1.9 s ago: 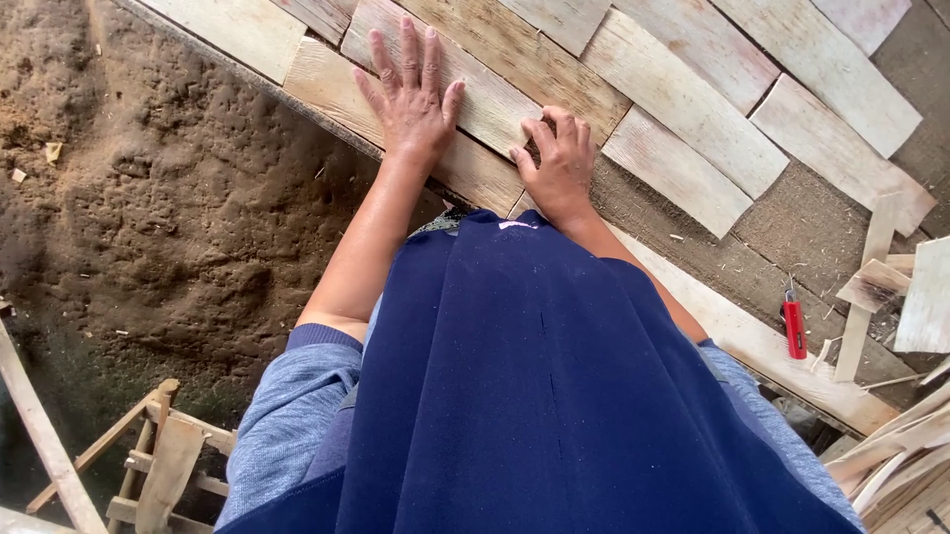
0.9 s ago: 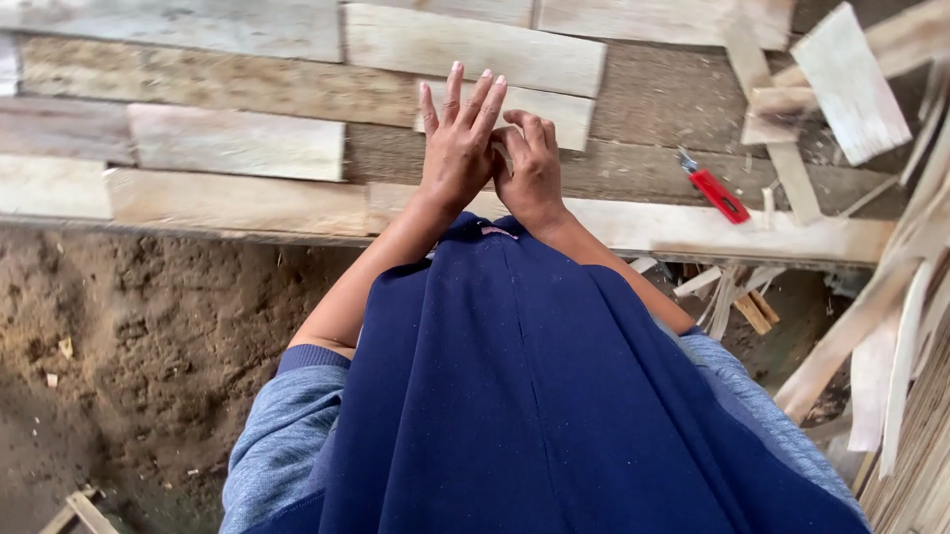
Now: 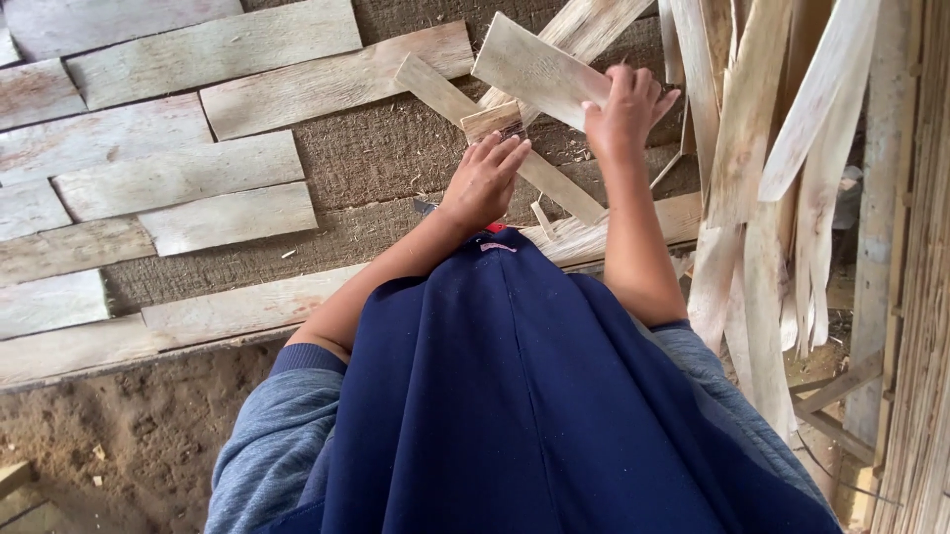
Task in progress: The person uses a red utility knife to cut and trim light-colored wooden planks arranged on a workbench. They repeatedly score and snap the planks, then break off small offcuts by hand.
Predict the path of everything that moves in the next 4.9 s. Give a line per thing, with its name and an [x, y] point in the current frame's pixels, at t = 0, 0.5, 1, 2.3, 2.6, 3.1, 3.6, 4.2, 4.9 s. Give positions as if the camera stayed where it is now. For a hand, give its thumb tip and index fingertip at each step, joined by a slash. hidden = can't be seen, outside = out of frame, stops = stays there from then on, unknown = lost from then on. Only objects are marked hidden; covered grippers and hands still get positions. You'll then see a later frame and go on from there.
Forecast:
red utility knife: [491, 225] [491, 225] [491, 225] [491, 225] [491, 225] [491, 225] [491, 225] [491, 225] [466, 207]
short whitish veneer plank: [542, 71] [362, 126] [211, 251] [171, 285] [171, 286] [180, 281] [191, 273] [172, 284] [172, 284]
left hand: [513, 175]/[529, 143] [378, 149]/[384, 154] [182, 272]/[111, 292] [179, 317]/[157, 302] [177, 314]/[153, 303] [210, 290]/[176, 277] [204, 280]/[172, 250] [260, 256]/[223, 229] [436, 237]/[447, 208]
right hand: [584, 105]/[607, 78] [405, 173]/[405, 113] [281, 273]/[233, 217] [232, 300]/[178, 253] [232, 301]/[182, 250] [249, 275]/[228, 266] [260, 263]/[238, 244] [278, 261]/[258, 247] [468, 224]/[464, 203]

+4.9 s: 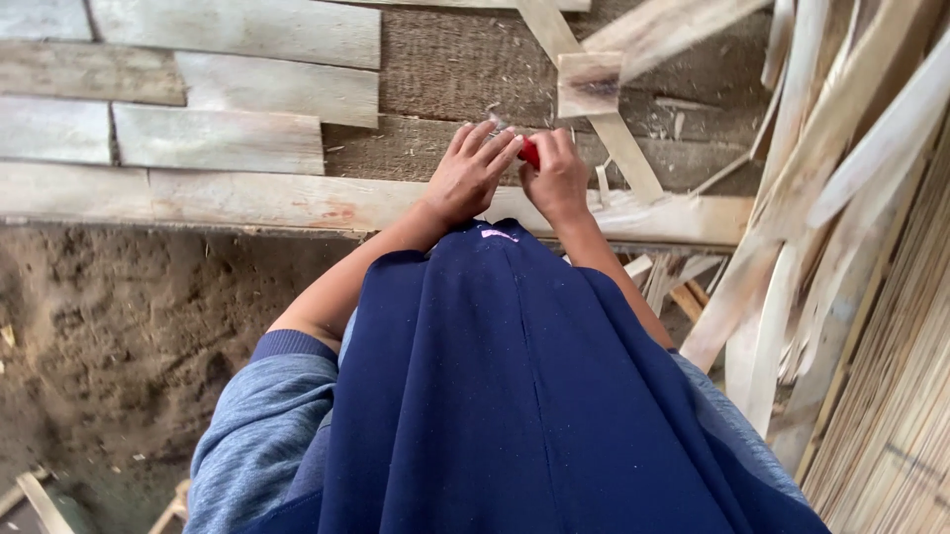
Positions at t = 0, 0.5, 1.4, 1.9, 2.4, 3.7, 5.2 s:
red utility knife: [527, 151] [306, 110] [231, 86] [236, 95] [210, 100] [208, 99] [122, 140]
left hand: [497, 170]/[522, 140] [285, 142]/[225, 103] [232, 161]/[199, 107] [237, 165]/[201, 109] [239, 164]/[196, 109] [228, 162]/[187, 109] [87, 127]/[4, 97]
right hand: [525, 168]/[531, 144] [324, 119]/[301, 104] [239, 96]/[221, 69] [255, 111]/[227, 68] [216, 126]/[213, 82] [218, 122]/[207, 77] [134, 159]/[122, 127]

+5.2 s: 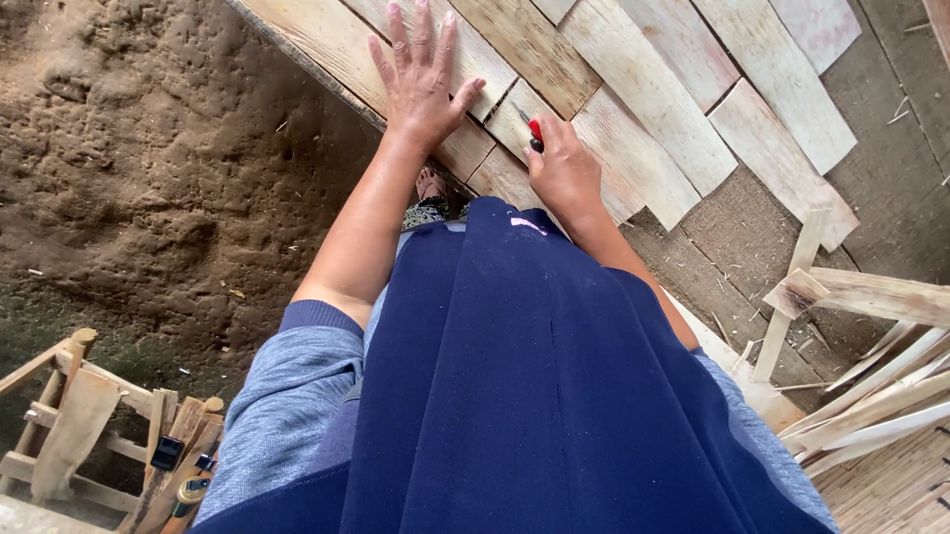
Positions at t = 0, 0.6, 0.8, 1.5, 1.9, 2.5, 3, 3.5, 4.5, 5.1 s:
red utility knife: [534, 132] [531, 124] [528, 125] [525, 126] [526, 127] [574, 151] [592, 205] [582, 214] [625, 195] [669, 193]
short whitish veneer plank: [520, 126] [514, 128] [512, 130] [509, 129] [510, 123] [552, 157] stops
left hand: [485, 81]/[450, 13] [488, 80]/[465, 16] [487, 80]/[466, 16] [489, 83]/[467, 18] [489, 84]/[468, 18] [504, 88]/[483, 32] [553, 173]/[567, 125] [561, 176]/[572, 128] [567, 181]/[580, 130] [556, 183]/[611, 141]
right hand: [526, 150]/[538, 120] [511, 156]/[541, 104] [511, 155]/[539, 106] [509, 155]/[532, 104] [504, 157]/[531, 105] [559, 165]/[576, 150] [578, 217]/[593, 214] [572, 229]/[587, 215] [611, 205]/[633, 181] [663, 220]/[674, 176]

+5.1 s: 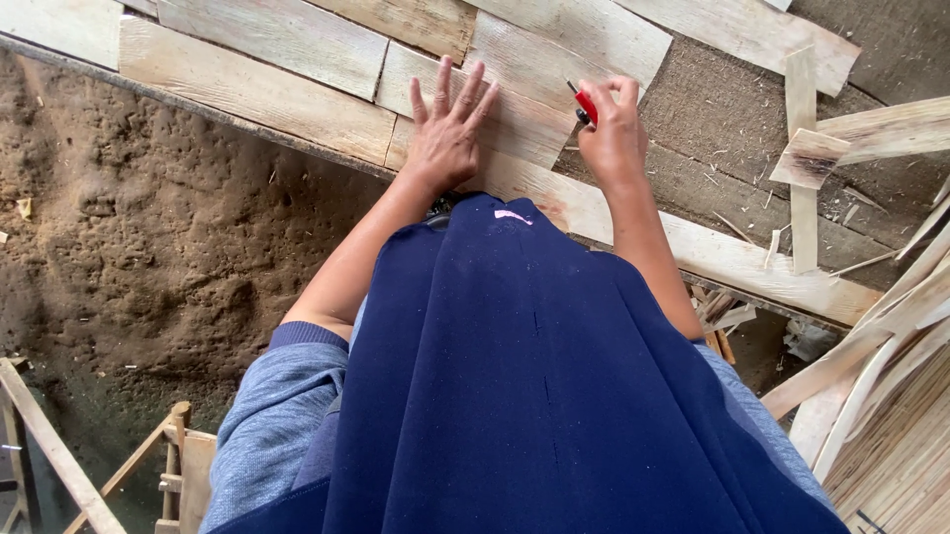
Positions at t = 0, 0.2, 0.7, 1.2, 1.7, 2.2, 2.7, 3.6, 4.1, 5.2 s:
red utility knife: [586, 107] [581, 113] [578, 111] [576, 110] [588, 77] [583, 51] [608, 9] outside outside [656, 17]
left hand: [469, 140]/[495, 76] [475, 140]/[506, 83] [494, 135]/[508, 86] [490, 138]/[508, 84] [491, 135]/[510, 74] [540, 59]/outside [538, 63]/[535, 1] outside outside [619, 13]/outside
right hand: [592, 137]/[583, 86] [590, 141]/[579, 78] [592, 135]/[581, 74] [590, 137]/[583, 75] [580, 93]/[594, 49] [591, 78]/[592, 12] [607, 39]/outside outside outside [643, 35]/[662, 24]

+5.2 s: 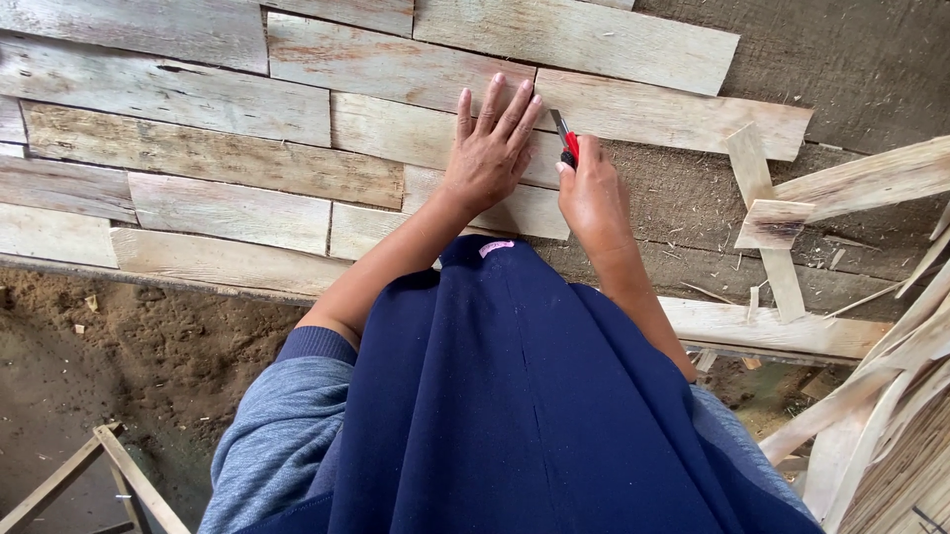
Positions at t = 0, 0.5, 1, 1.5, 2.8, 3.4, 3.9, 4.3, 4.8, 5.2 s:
red utility knife: [570, 147] [615, 135] [613, 137] [637, 136] [695, 193] [756, 157] [727, 140] stops
left hand: [536, 144]/[540, 99] [534, 148]/[539, 97] [535, 148]/[538, 98] [534, 147]/[538, 97] [612, 219]/[629, 175] [594, 141]/[578, 105] [548, 129]/[542, 88] [552, 131]/[542, 90] stops
right hand: [560, 165]/[577, 152] [605, 156]/[623, 144] [602, 159]/[620, 151] [616, 156]/[641, 140] [681, 197]/[700, 185] [728, 169]/[776, 130] [722, 158]/[735, 121] [718, 162]/[728, 126] [712, 167]/[727, 126] [706, 162]/[734, 118]

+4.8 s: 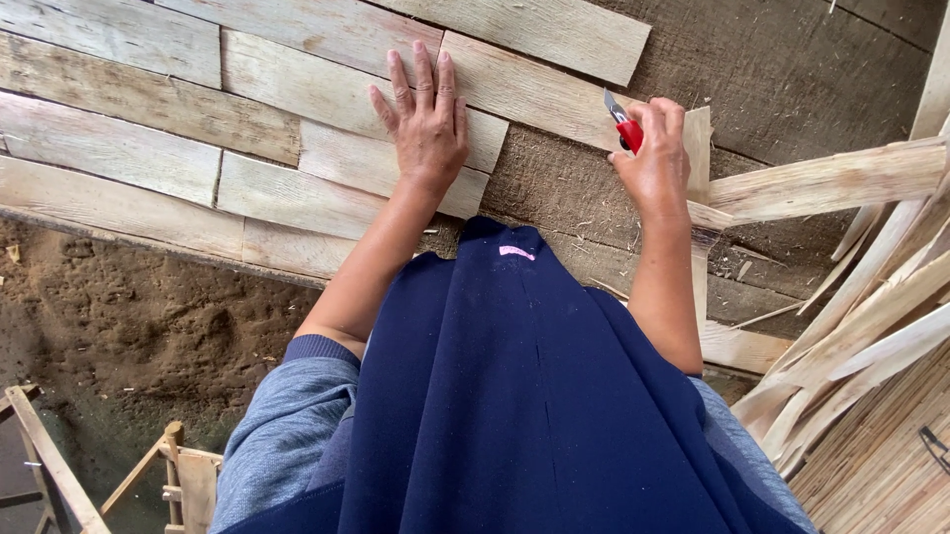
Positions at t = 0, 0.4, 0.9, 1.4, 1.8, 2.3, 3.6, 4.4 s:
red utility knife: [629, 133] [633, 132] [640, 46] [634, 47] [636, 46] outside [576, 121] [521, 247]
left hand: [460, 100]/[445, 55] [462, 96]/[444, 50] [483, 25]/outside [480, 26]/outside [482, 28]/outside outside [453, 108]/[434, 59] [494, 261]/[498, 237]
right hand: [614, 157]/[628, 116] [607, 151]/[635, 108] [622, 58]/[651, 20] [614, 57]/[641, 24] [613, 61]/[649, 20] outside [566, 130]/[580, 121] [511, 262]/[526, 250]

